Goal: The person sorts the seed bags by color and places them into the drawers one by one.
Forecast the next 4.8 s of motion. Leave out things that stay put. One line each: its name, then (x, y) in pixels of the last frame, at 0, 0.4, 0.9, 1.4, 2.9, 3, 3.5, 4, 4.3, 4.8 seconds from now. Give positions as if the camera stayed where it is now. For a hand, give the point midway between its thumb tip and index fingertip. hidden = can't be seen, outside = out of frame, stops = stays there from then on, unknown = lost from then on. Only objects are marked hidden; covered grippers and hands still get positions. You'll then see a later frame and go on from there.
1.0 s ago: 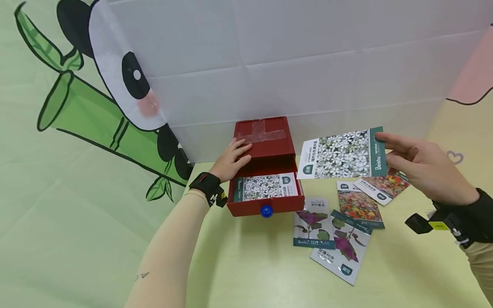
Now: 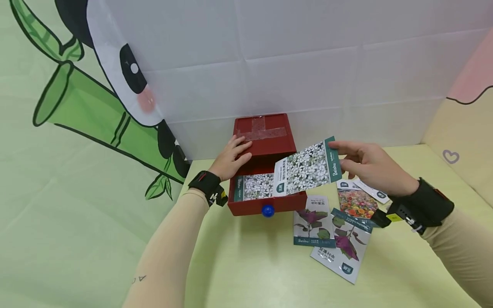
white-flower seed packet: hidden (260, 197) (261, 192) (282, 172) (255, 181) (256, 181) (268, 181) (276, 173) (279, 170) (279, 170)

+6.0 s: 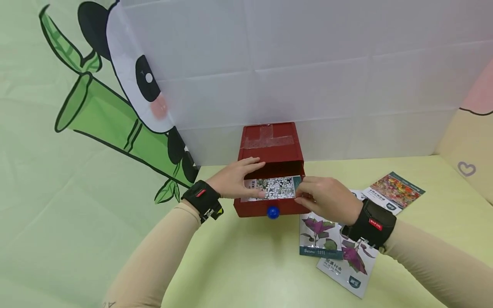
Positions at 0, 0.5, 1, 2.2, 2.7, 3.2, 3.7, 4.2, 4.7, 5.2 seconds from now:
red top drawer with blue knob: (273, 204) (271, 198) (271, 189) (271, 174) stops
left hand: (258, 178) (257, 178) (256, 172) (257, 161) (256, 160) (256, 160) (256, 161) (266, 152) (268, 142) (269, 146)
right hand: (288, 202) (286, 194) (284, 179) (281, 164) (280, 164) (280, 165) (280, 164) (278, 176) (265, 199) (260, 201)

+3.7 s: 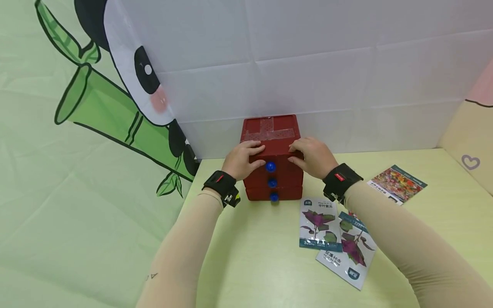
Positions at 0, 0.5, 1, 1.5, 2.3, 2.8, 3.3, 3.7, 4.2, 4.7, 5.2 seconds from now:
red middle drawer with blue knob: (273, 181) (273, 181) (273, 181) (273, 181) (277, 175) (276, 177) (275, 180) (275, 183) (275, 187) (274, 194) (272, 201)
left hand: (258, 154) (268, 145) (269, 135) (271, 138) (275, 140) unknown
right hand: (282, 157) (281, 168) (267, 192) (262, 194) (264, 184) (263, 185) (262, 192) (264, 196) (265, 202) (266, 213) (262, 227)

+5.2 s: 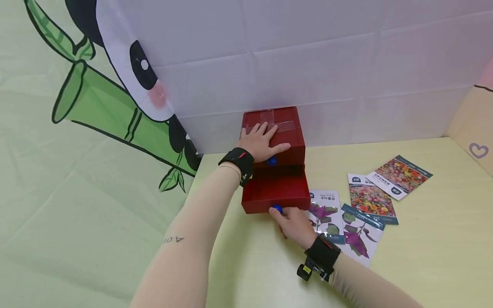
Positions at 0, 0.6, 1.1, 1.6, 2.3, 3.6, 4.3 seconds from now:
right hand: (267, 218) (266, 228) (268, 234) (268, 236) (278, 247) (321, 214) (320, 197)

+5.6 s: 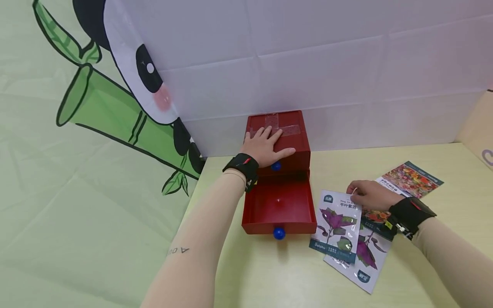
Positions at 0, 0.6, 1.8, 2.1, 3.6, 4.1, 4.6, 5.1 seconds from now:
purple-leaf seed packet: (337, 226) (350, 215) (357, 191) (365, 181) (325, 195) (303, 201) (297, 200) (293, 196)
right hand: (341, 196) (354, 192) (371, 185) (375, 179) (344, 191) (320, 197) (310, 197) (305, 199)

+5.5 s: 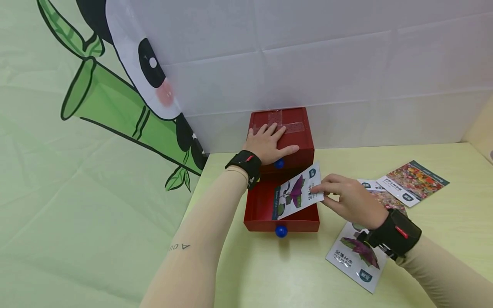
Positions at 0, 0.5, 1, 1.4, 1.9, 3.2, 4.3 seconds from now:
purple-leaf seed packet: (298, 192) (293, 192) (288, 195) (283, 197) (282, 200) (283, 202) (291, 196)
right hand: (309, 196) (304, 196) (299, 198) (296, 204) (296, 209) (296, 210) (348, 196)

